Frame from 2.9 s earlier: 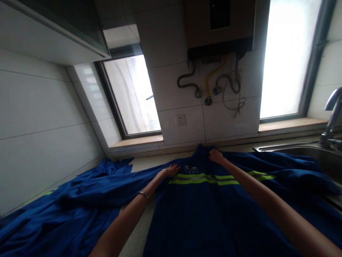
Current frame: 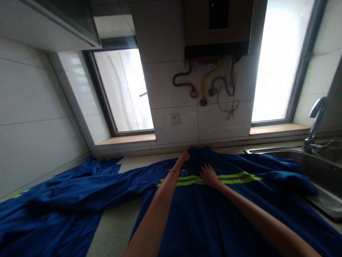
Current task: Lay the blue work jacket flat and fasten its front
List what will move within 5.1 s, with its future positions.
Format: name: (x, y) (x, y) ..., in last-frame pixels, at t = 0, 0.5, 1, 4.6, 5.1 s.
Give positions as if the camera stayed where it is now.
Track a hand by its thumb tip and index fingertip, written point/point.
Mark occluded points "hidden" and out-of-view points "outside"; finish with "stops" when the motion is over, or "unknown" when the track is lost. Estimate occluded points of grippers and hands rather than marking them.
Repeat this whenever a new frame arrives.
blue work jacket with reflective stripes: (207, 203) (209, 200) (209, 201) (206, 210) (207, 208)
right hand: (200, 171)/(202, 166) (220, 154)/(218, 152) (234, 159)/(232, 158) (178, 175)/(183, 167) (178, 175)/(183, 167)

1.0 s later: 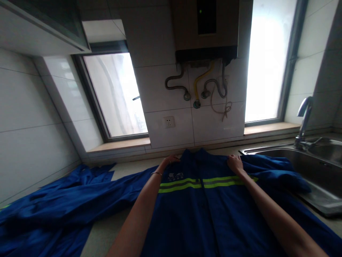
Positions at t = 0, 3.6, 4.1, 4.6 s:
blue work jacket with reflective stripes: (206, 205) (202, 215) (203, 213) (202, 217)
right hand: (229, 160)/(227, 159) (173, 180)/(178, 171) stops

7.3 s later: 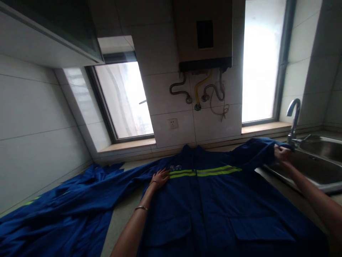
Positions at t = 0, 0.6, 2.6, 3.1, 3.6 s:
left hand: (169, 176)/(170, 171) (168, 176)/(169, 171) (167, 176)/(168, 171) (167, 176)/(168, 171) (187, 183)/(184, 175)
right hand: (268, 140)/(270, 148) (222, 215)/(207, 202) unknown

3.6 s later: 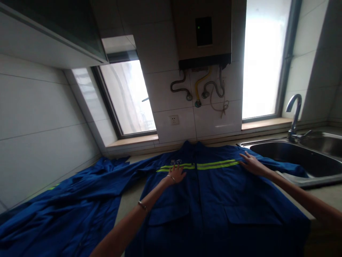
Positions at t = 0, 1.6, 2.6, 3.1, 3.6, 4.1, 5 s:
blue work jacket with reflective stripes: (198, 189) (202, 199) (202, 194) (203, 195) (202, 195) (201, 192) (202, 191)
right hand: (241, 162)/(241, 154) (227, 186)/(225, 177) (203, 164)/(202, 165) (204, 162)/(203, 158) (204, 162)/(202, 158) (203, 164)/(201, 161) (200, 163)/(198, 161)

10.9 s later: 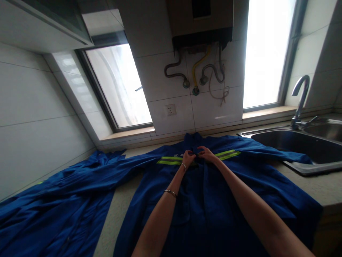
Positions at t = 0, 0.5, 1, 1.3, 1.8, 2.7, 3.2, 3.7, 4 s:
left hand: (196, 156)/(193, 152) (194, 160)/(192, 155) (193, 166)/(194, 166) (193, 170)/(195, 170) (196, 172)/(197, 170) (197, 177)/(198, 174) (198, 175)/(198, 173) stops
right hand: (199, 157)/(197, 149) (202, 154)/(201, 154) (203, 152)/(201, 149) (196, 165)/(198, 154) (204, 169)/(201, 164) (200, 176)/(205, 176) (206, 177)/(204, 176) (207, 173)/(199, 168) (206, 174)/(198, 171)

